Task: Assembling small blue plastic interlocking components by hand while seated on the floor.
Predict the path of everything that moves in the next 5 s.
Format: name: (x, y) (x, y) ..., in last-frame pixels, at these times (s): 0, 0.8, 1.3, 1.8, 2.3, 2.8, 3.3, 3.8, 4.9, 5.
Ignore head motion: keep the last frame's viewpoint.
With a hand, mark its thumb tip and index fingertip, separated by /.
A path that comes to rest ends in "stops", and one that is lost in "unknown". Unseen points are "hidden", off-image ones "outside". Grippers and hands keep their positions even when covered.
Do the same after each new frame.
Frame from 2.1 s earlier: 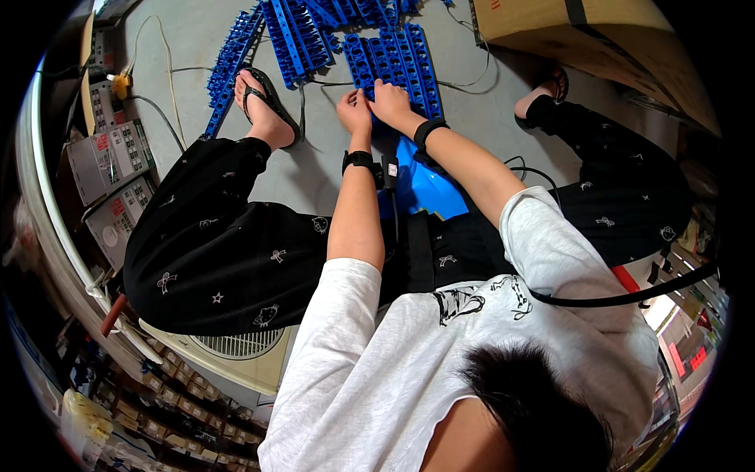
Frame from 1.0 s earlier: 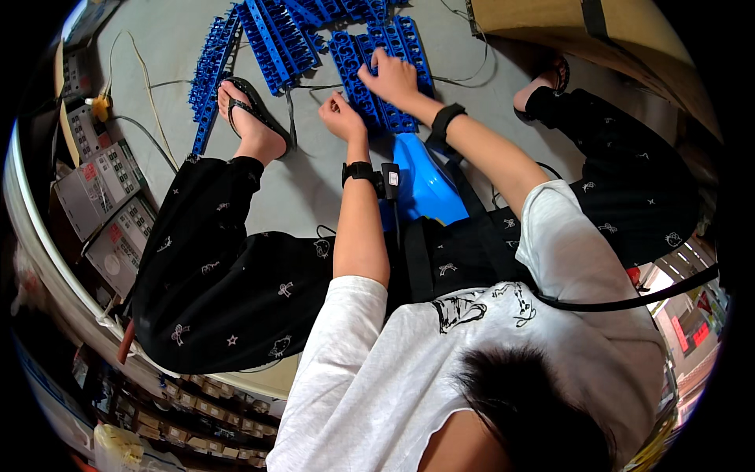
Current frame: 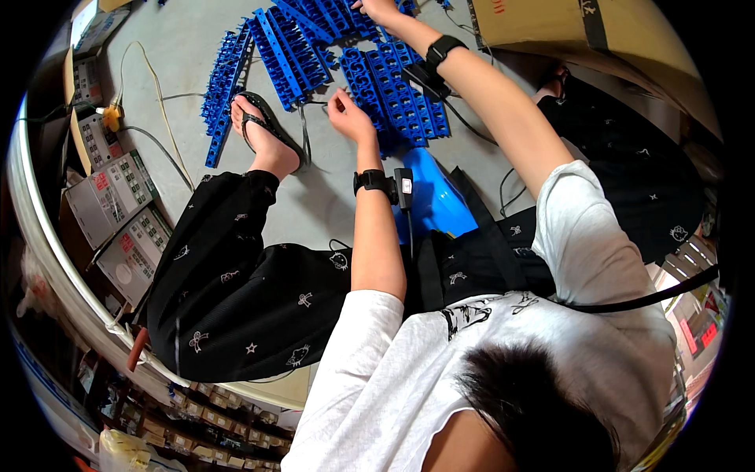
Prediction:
blue plastic strip with round holes: hidden (346, 126) (307, 109) (368, 153) (416, 267) (443, 287) (388, 168) (359, 139) (351, 135) (353, 126)
blue plastic strip with round holes: hidden hidden hidden (347, 61) (311, 51) (300, 50) (313, 93) (327, 99) stops
left hand: (335, 89)/(340, 90) (303, 77)/(319, 67) (321, 73)/(335, 77) (337, 70)/(347, 64) (318, 65)/(332, 57) (317, 59)/(320, 51) (334, 95)/(338, 99) (348, 103)/(347, 110) stops
right hand: outside/(348, 11) (358, 37)/(362, 33) (346, 25)/(351, 22) (382, 100)/(370, 89) (387, 121)/(375, 99) (369, 111)/(362, 93) (368, 102)/(386, 94) (359, 113)/(377, 94) (355, 114)/(369, 98) unknown

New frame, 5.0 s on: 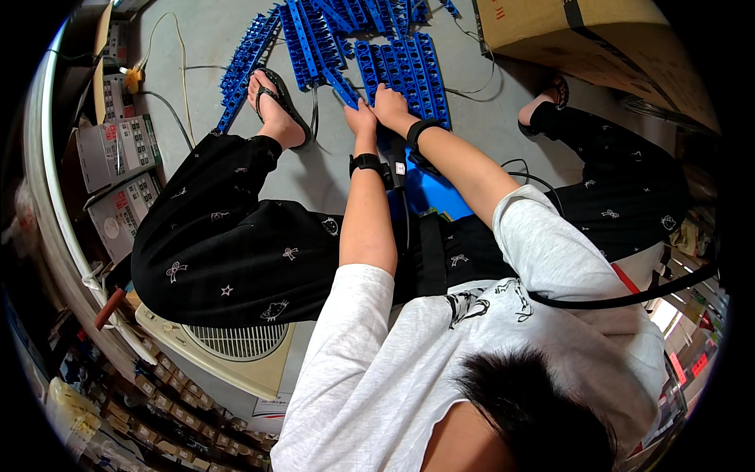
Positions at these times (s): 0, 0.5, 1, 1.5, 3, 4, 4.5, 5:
blue plastic strip with round holes: (369, 83) (380, 71) (380, 71) hidden hidden hidden hidden hidden
blue plastic strip with round holes: (342, 90) (324, 79) (352, 77) (370, 63) (369, 84) (369, 84) hidden hidden
blue plastic strip with clips: hidden hidden hidden hidden hidden hidden (321, 83) (344, 85)
left hand: (359, 94)/(357, 101) (348, 86)/(344, 92) (360, 69)/(363, 70) (381, 68)/(385, 69) (365, 96)/(364, 98) (339, 68)/(342, 73) (295, 70)/(314, 65) (312, 63)/(327, 67)

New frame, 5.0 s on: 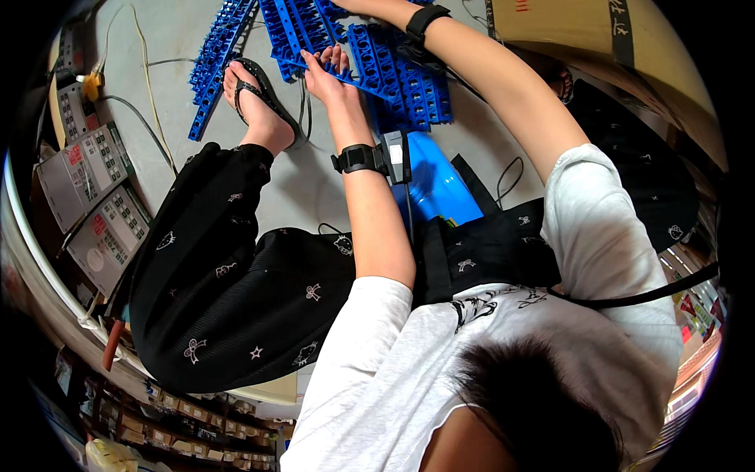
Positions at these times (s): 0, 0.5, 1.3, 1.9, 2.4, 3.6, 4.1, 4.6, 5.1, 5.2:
blue plastic strip with clips: (336, 76) (340, 76) (365, 65) (384, 67) (372, 64) (376, 74) (375, 73) (368, 67) stops
left hand: (298, 51)/(316, 55) (300, 47)/(310, 35) (292, 42)/(314, 22) (308, 39)/(325, 24) (317, 33)/(327, 23) (362, 84)/(353, 80) (367, 85)/(359, 80) (352, 82)/(350, 86) (352, 82)/(350, 91) (365, 72)/(362, 81)
right hand: outside (390, 47)/(386, 64) (395, 68)/(408, 66) (401, 62)/(414, 64) (394, 76)/(408, 71) (402, 90)/(417, 83) (398, 88)/(412, 82) (388, 15)/(398, 12) (361, 6)/outside outside

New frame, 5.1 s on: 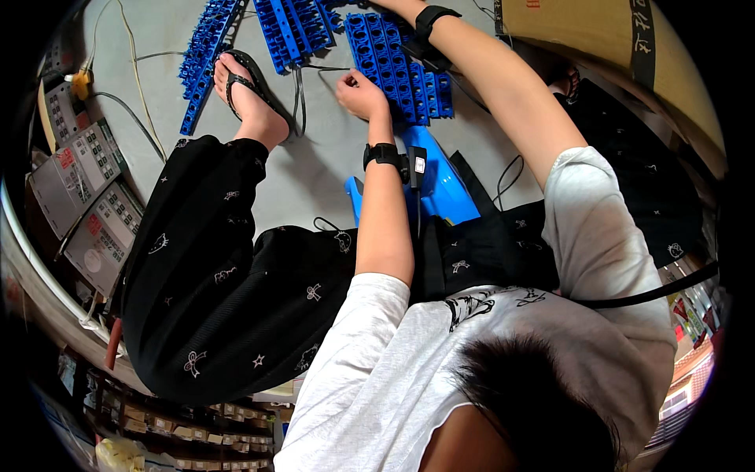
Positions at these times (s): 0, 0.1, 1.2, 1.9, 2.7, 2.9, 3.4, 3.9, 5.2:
blue perforated plastic strip: hidden hidden (335, 34) (372, 14) (344, 23) (348, 20) (402, 47) (383, 70) (379, 79)
left hand: (353, 67)/(350, 76) (366, 57)/(363, 65) (303, 6)/outside outside outside outside (383, 18)/(399, 20) (382, 35)/(382, 38) (358, 27)/(342, 32)
right hand: outside outside (404, 47)/(416, 30) (415, 42)/(406, 31) (427, 55)/(420, 50) (415, 66)/(418, 32) (418, 70)/(428, 48) (425, 65)/(441, 55) outside

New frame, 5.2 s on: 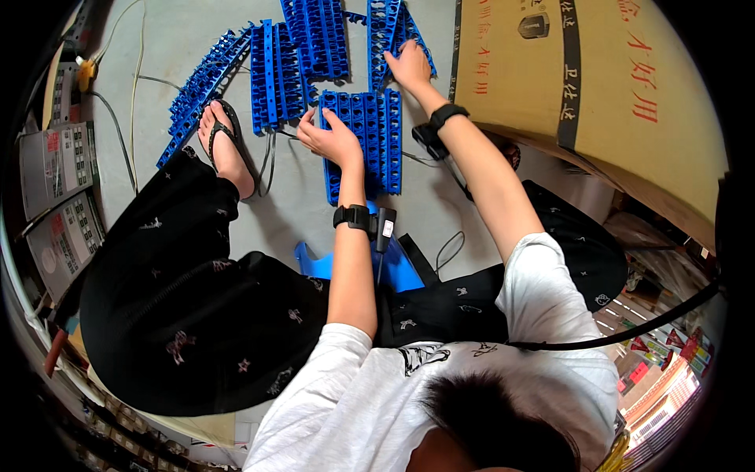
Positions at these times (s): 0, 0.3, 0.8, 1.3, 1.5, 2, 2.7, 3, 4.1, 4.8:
blue plastic strip with ring holes: hidden hidden (389, 45) (375, 31) (313, 71) (331, 113) (334, 124) (340, 127) (341, 138) (337, 140)
narrow blue plastic strip: hidden hidden hidden hidden hidden hidden hidden hidden (397, 27) (390, 9)
left hand: (326, 108)/(313, 110) (325, 91)/(324, 91) (326, 104)/(328, 101) (312, 105)/(319, 102) (305, 94)/(320, 88) (302, 98)/(321, 83) (305, 103)/(322, 89) (315, 100)/(329, 88) (312, 112)/(326, 103) (311, 113)/(322, 105)
right hand: (386, 50)/(406, 45) (381, 48)/(402, 43) (366, 53)/(389, 51) (359, 26)/(377, 15) (335, 85)/(337, 84) (341, 124)/(343, 113) (344, 127)/(341, 125) (349, 129)/(348, 129) (352, 35)/(360, 36) (395, 21)/(406, 23)

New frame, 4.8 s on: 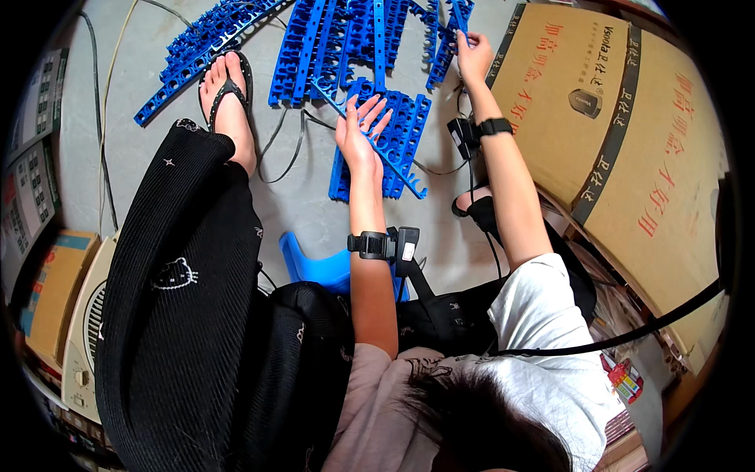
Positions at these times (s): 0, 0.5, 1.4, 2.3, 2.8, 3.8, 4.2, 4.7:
blue plastic strip with ring holes: (369, 139) (376, 125) (374, 136) (377, 73) hidden hidden (245, 5) (245, 5)
narrow blue plastic strip: (460, 18) (459, 49) stops
pair of blue plastic strips: hidden hidden hidden (471, 44) (476, 78) (389, 116) (431, 96) (416, 100)
left hand: (350, 102)/(360, 95) (357, 99)/(368, 87) (354, 101)/(369, 93) (340, 87)/(358, 68) (365, 85)/(381, 61) (369, 90)/(377, 82) (423, 79)/(428, 72) (417, 97)/(422, 90)
right hand: (456, 30)/(464, 35) (399, 127)/(395, 120) (411, 125)/(406, 120) (447, 47)/(460, 57) (466, 93)/(467, 96) (406, 120)/(402, 120) (441, 121)/(435, 115) (430, 149)/(432, 141)

